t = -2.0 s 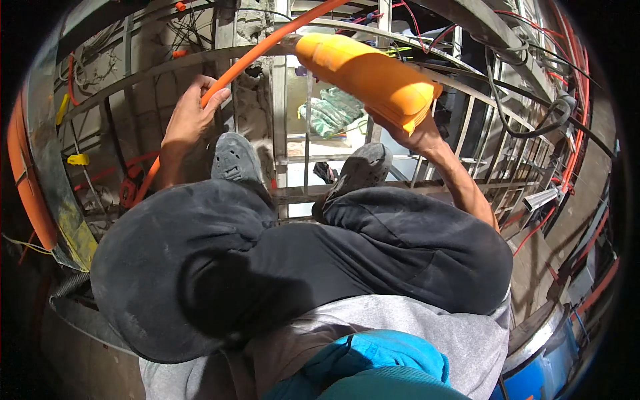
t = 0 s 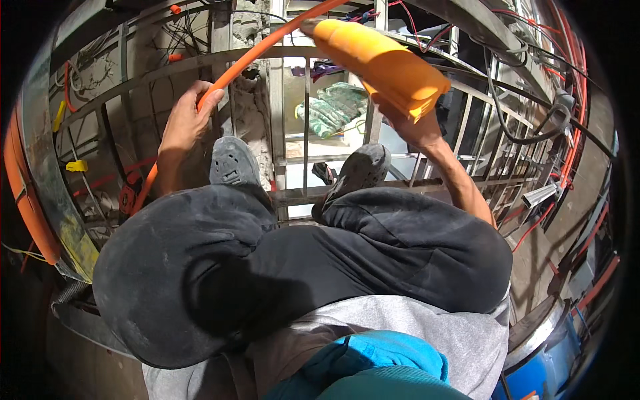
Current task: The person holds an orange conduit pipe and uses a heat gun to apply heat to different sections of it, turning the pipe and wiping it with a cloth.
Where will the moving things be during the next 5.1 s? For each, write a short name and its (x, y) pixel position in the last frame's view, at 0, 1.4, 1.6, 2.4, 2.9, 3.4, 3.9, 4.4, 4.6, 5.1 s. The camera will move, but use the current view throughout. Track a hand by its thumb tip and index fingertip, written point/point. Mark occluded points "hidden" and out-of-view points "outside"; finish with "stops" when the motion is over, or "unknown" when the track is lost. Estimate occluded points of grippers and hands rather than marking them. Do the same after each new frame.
long orange conduit pipe: (214, 89) (212, 92) (215, 90) (210, 91) (212, 90) (208, 92) (211, 92) (221, 78) (233, 72) (222, 74)
orange heat gun: (382, 66) (354, 76) (372, 67) (418, 48) (365, 75) (392, 58) (434, 44) (393, 57) (359, 80) (378, 54)
right hand: (377, 104)/(379, 85) (358, 113)/(359, 90) (365, 107)/(368, 82) (403, 82)/(407, 66) (366, 114)/(365, 94) (380, 99)/(385, 79) (411, 69)/(417, 72) (388, 93)/(389, 77) (368, 110)/(367, 90) (377, 88)/(381, 73)

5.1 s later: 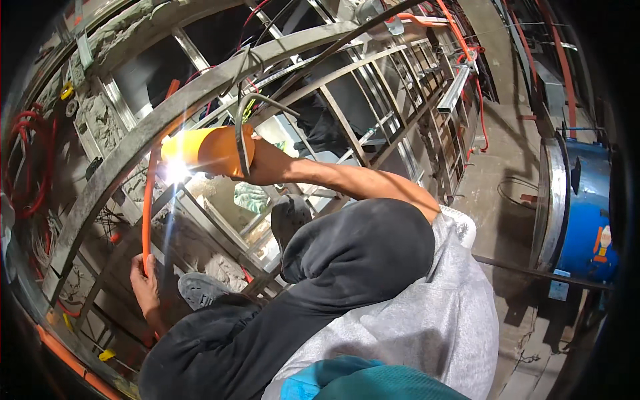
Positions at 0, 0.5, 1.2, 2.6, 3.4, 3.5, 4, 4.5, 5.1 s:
orange heat gun: (210, 151) (210, 138) (202, 161) (215, 134) (199, 165) (193, 194) (222, 134) (235, 115) (213, 177)
right hand: (230, 175)/(224, 161) (227, 169)/(225, 155) (224, 189)/(219, 174) (232, 164)/(229, 152) (227, 188)/(218, 171) (226, 201)/(221, 184) (236, 163)/(229, 147) (241, 146)/(242, 135) (231, 195)/(222, 180)

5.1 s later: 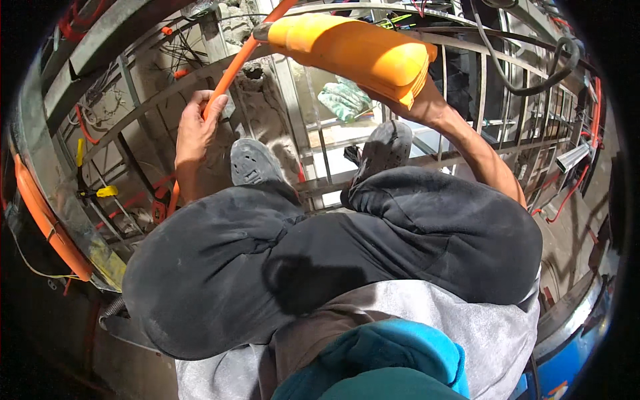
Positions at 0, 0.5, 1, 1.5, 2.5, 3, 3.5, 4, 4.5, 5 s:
long orange conduit pipe: (220, 90) (221, 90) (214, 101) (219, 94) (220, 96) (221, 93) (220, 91) (222, 117) (232, 128) (221, 108)
orange heat gun: (355, 55) (425, 22) (435, 15) (377, 38) (424, 13) (388, 33) (356, 69) (420, 1) (401, 1) (427, 7)
left hand: (226, 96)/(221, 100) (219, 101)/(220, 106) (218, 109)/(216, 111) (228, 96)/(221, 95) (227, 103)/(222, 101) (225, 102)/(223, 102) (224, 99)/(221, 100) (215, 140)/(216, 138) (222, 154)/(220, 151) (219, 125)/(216, 128)
right hand: (365, 85)/(363, 65) (399, 46)/(403, 45) (408, 38)/(413, 41) (386, 79)/(382, 59) (409, 45)/(412, 43) (390, 72)/(390, 51) (377, 103)/(369, 77) (381, 18)/(387, 22) outside (390, 15)/(397, 23)

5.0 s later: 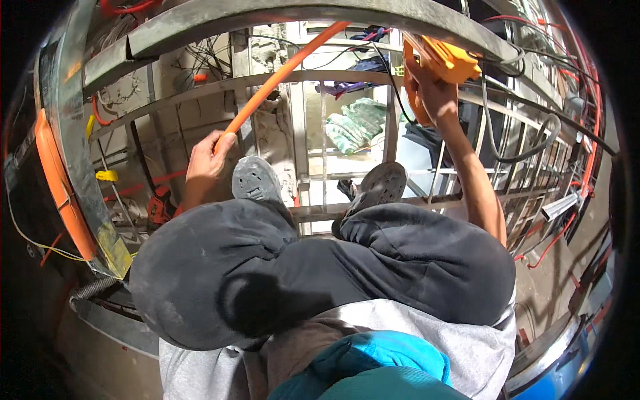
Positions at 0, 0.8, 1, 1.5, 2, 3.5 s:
long orange conduit pipe: (237, 123) (256, 117) (252, 121) (210, 181) (212, 205) hidden
orange heat gun: (442, 62) (363, 112) (386, 91) (379, 140) (408, 177) hidden
left hand: (233, 138)/(228, 141) (256, 125)/(249, 125) (245, 132)/(242, 132) (190, 243)/(189, 229) (184, 270)/(180, 254) unknown
right hand: (408, 65)/(412, 73) (384, 147)/(374, 124) (400, 129)/(386, 107) (416, 182)/(409, 154) (427, 221)/(421, 189) unknown

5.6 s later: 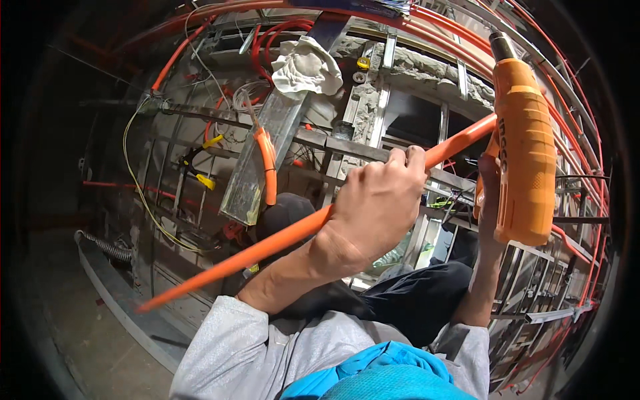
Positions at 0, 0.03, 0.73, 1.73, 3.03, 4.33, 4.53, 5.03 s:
long orange conduit pipe: (375, 188) (377, 188) (446, 176) (424, 202) (423, 187) (362, 99) (357, 103) (357, 106)
orange heat gun: (522, 145) (526, 146) (537, 155) (528, 161) (503, 148) (523, 208) (516, 220) (495, 186)
short orange pipe piece: (268, 165) (268, 165) (268, 165) (265, 145) outside stops
left hand: (420, 182)/(410, 163) (422, 181)/(411, 161) (431, 204)/(433, 167) (274, 157)/(257, 134) (417, 222)/(412, 188) (367, 106)/(361, 97) (363, 109)/(357, 99) (360, 113)/(356, 104)
right hand: (486, 169)/(497, 158) (485, 166)/(496, 155) (484, 154)/(506, 141) (469, 159)/(483, 169) (457, 146)/(476, 133) (540, 138)/(529, 133) (525, 133)/(517, 132) (527, 124)/(524, 127)

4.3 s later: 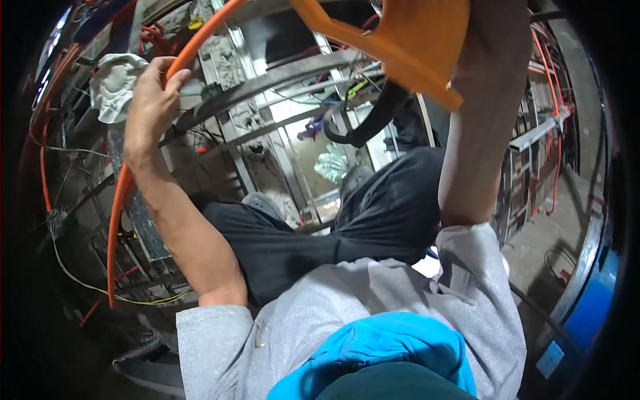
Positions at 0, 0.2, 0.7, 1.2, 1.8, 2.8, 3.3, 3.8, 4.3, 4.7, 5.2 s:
long orange conduit pipe: (178, 66) (178, 74) (178, 76) (176, 79) (176, 80) (170, 85) (171, 83) (167, 87) (166, 86) (170, 81) (167, 93)
orange heat gun: (420, 35) (420, 56) (355, 33) (450, 13) (378, 48) (383, 19) (375, 32) outside (410, 4) (373, 36) (401, 7)
left hand: (185, 69)/(177, 65) (185, 74)/(177, 70) (184, 80)/(178, 75) (180, 82)/(174, 81) (178, 85)/(175, 88) (175, 88)/(169, 92) (175, 86)/(168, 91) (175, 89)/(165, 91) (171, 87)/(163, 93) (173, 86)/(167, 92) (175, 96)/(164, 99)
right hand: outside outside outside (397, 31)/(403, 27) (400, 102)/(395, 55) (388, 67)/(391, 39) (387, 89)/(387, 53) (420, 29)/(426, 25) (408, 44)/(411, 31) (385, 83)/(389, 52) (398, 52)/(399, 31)

